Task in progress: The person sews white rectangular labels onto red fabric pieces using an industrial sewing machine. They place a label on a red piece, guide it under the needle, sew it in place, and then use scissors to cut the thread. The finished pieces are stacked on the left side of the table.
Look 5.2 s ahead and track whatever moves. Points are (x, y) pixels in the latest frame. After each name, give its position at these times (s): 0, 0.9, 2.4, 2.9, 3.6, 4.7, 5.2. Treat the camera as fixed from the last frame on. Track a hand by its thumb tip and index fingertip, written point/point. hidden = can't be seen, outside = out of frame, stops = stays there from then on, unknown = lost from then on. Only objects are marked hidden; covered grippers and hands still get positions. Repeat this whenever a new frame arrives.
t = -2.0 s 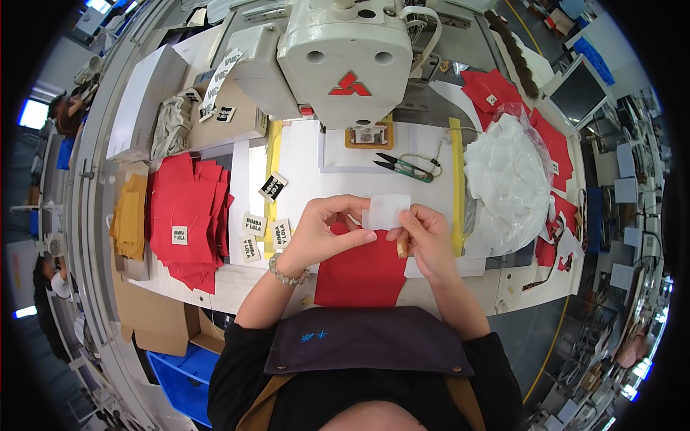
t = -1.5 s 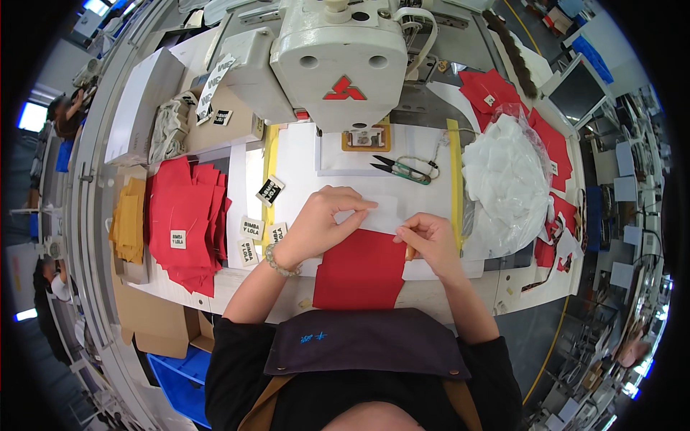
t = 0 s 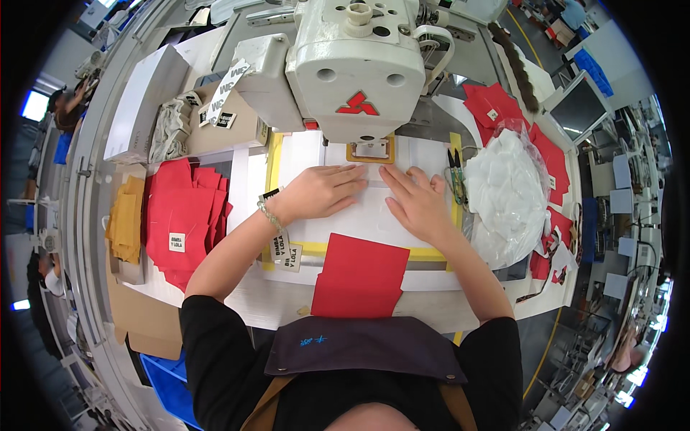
red fabric piece: (363, 274) (363, 274) (363, 274) (367, 280) (375, 289) (416, 161) (372, 159)
thin white backing patch: (374, 175) hidden (367, 151) (367, 151) (367, 151) (367, 151) hidden
left hand: (352, 201)/(363, 181) (388, 197)/(383, 155) (265, 203)/(263, 181) (370, 256)/(367, 254) (359, 275)/(366, 268) (369, 198)/(378, 190) (337, 184)/(341, 172)
right hand: (391, 202)/(386, 173) (384, 201)/(383, 173) (395, 229)/(392, 217) (412, 237)/(408, 227) (392, 310)/(391, 294) (433, 179)/(440, 135) (408, 182)/(403, 165)

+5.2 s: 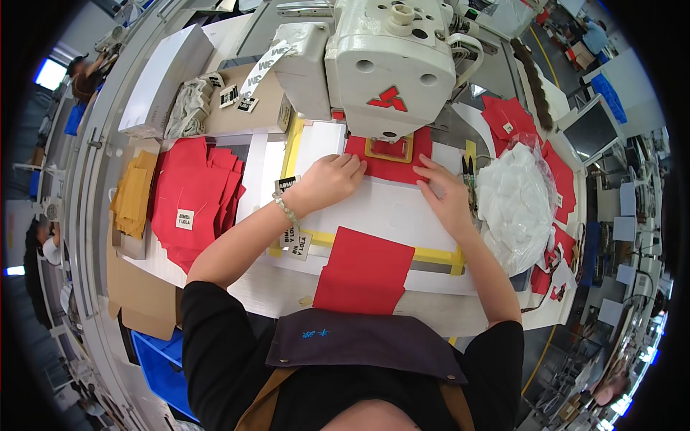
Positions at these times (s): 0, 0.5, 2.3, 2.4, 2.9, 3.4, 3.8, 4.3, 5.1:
BIMBA Y LOLA label with black back: (287, 185) (287, 185) (287, 185) (287, 185) (290, 186) (362, 179) (371, 183) (384, 182) (392, 150)
left hand: (352, 178)/(357, 167) (346, 180)/(344, 164) (338, 181)/(341, 174) (336, 180)/(340, 173) (281, 186)/(280, 178) (344, 181)/(346, 178) (356, 179)/(363, 169) (379, 181)/(380, 178) (375, 179)/(384, 163)
right hand: (421, 184)/(418, 167) (416, 185)/(413, 170) (434, 198)/(424, 184) (434, 199)/(423, 184) (417, 195)/(409, 183) (376, 192)/(376, 186) (388, 194)/(387, 186) (391, 181)/(395, 176) (403, 163)/(401, 156)

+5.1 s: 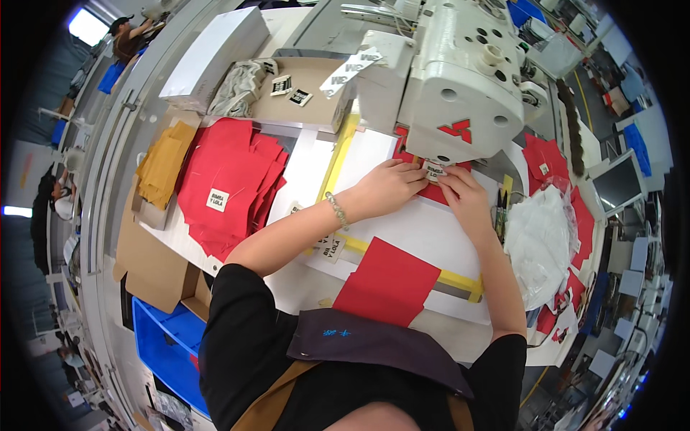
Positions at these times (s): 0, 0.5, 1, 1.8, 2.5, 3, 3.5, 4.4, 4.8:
left hand: (413, 196)/(424, 182) (413, 204)/(424, 180) (418, 210)/(425, 173) (426, 201)/(416, 158) (423, 200)/(411, 157) (416, 199)/(411, 154) (416, 202)/(408, 156) (414, 185)/(411, 149) (412, 186)/(411, 149)
right hand: (442, 185)/(442, 179) (440, 183)/(438, 175) (438, 200)/(440, 183) (431, 191)/(431, 167) (431, 194)/(431, 164) (441, 199)/(435, 175) (438, 199)/(432, 176) (438, 189)/(436, 166) (442, 187)/(439, 168)

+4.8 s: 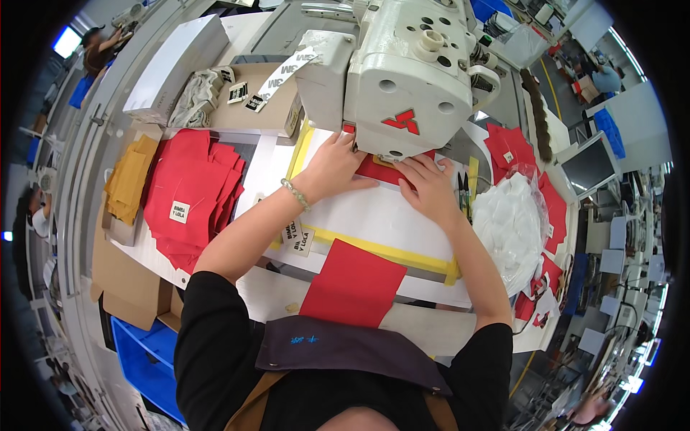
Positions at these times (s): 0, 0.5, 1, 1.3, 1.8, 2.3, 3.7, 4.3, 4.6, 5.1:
red fabric piece: (388, 164) (373, 165) (373, 168) (377, 174) (378, 175) (372, 176) (378, 166) (389, 174) stops
BIMBA Y LOLA label with black back: (388, 158) (388, 158) (371, 161) (375, 163) (382, 163) (377, 165) hidden (390, 166) stops
left hand: (372, 184)/(368, 148) (349, 187)/(346, 148) (351, 185)/(362, 167) (354, 181)/(365, 171) (360, 177)/(373, 171) (358, 177)/(368, 172) (353, 163)/(369, 156) (342, 182)/(353, 167) (353, 188)/(358, 174) (366, 188)/(366, 181)
right hand: (403, 183)/(398, 164) (390, 197)/(386, 178) (386, 194)/(385, 183) (399, 196)/(400, 187) (393, 196)/(392, 183) (388, 195)/(387, 184) (400, 183)/(398, 175) (420, 201)/(421, 199) (417, 194)/(420, 193) (417, 188)/(421, 188)

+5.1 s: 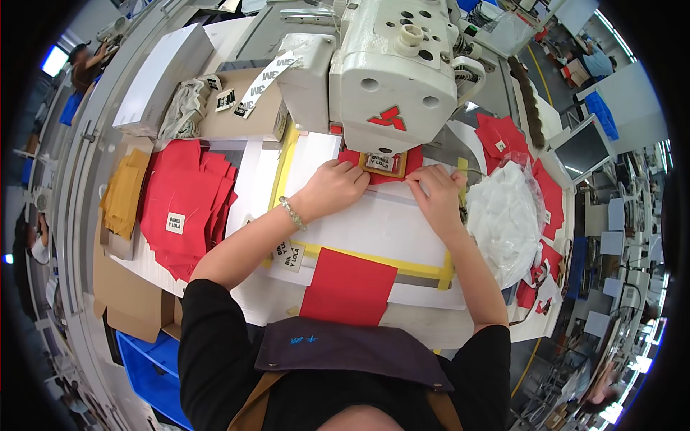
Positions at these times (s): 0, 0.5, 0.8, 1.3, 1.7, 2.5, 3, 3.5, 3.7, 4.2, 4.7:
red fabric piece: (379, 166) (365, 190) (364, 192) (365, 192) (334, 200) (322, 176) (270, 163) (174, 198) stops
BIMBA Y LOLA label with black back: (379, 162) (365, 197) (364, 198) (364, 197) (337, 208) (317, 185) (267, 165) (170, 208) stops
green-handled thread snips: (441, 198) (441, 198) (444, 190) (462, 188) (399, 186) (380, 182) (449, 209) (461, 236) (460, 247) (467, 249) hidden
thin white backing patch: hidden hidden hidden hidden hidden hidden hidden hidden hidden (414, 216) (406, 193)
left hand: (358, 187)/(358, 180) (333, 232)/(343, 222) (332, 232)/(344, 221) (319, 225)/(332, 215) (318, 257)/(334, 250) (296, 169)/(300, 161) (222, 154)/(228, 163) (143, 211)/(130, 193) (164, 186)/(153, 168) (395, 223)/(396, 213) (387, 199)/(392, 194)
right hand: (409, 183)/(413, 183) (405, 231)/(401, 224) (427, 212)/(438, 200) (460, 199)/(466, 190) (400, 196)/(401, 175) (385, 192)/(386, 174) (445, 213)/(453, 196) (456, 238)/(466, 223) (452, 248)/(463, 235) (413, 234)/(419, 224) (412, 205)/(411, 196)

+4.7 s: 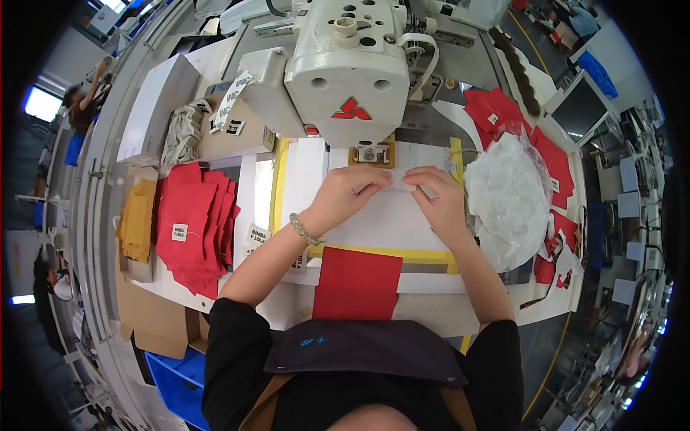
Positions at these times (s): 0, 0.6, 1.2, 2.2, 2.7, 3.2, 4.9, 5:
red fabric piece: (184, 222) (184, 222) (184, 222) (184, 222) (185, 222) (188, 208) (180, 230) (180, 230)
thin white backing patch: (397, 181) (375, 168) (371, 155) stops
left hand: (381, 191)/(386, 184) (368, 210)/(372, 172) (371, 211)/(365, 175) (313, 221)/(316, 194) (206, 265)/(196, 233) (177, 231)/(182, 226) (361, 264)/(362, 258) (361, 259)/(362, 254)
right hand: (409, 193)/(406, 184) (393, 194)/(391, 171) (388, 194)/(390, 172) (407, 198)/(403, 174) (396, 204)/(394, 184) (414, 206)/(411, 186) (393, 272)/(405, 243) (395, 272)/(409, 240)

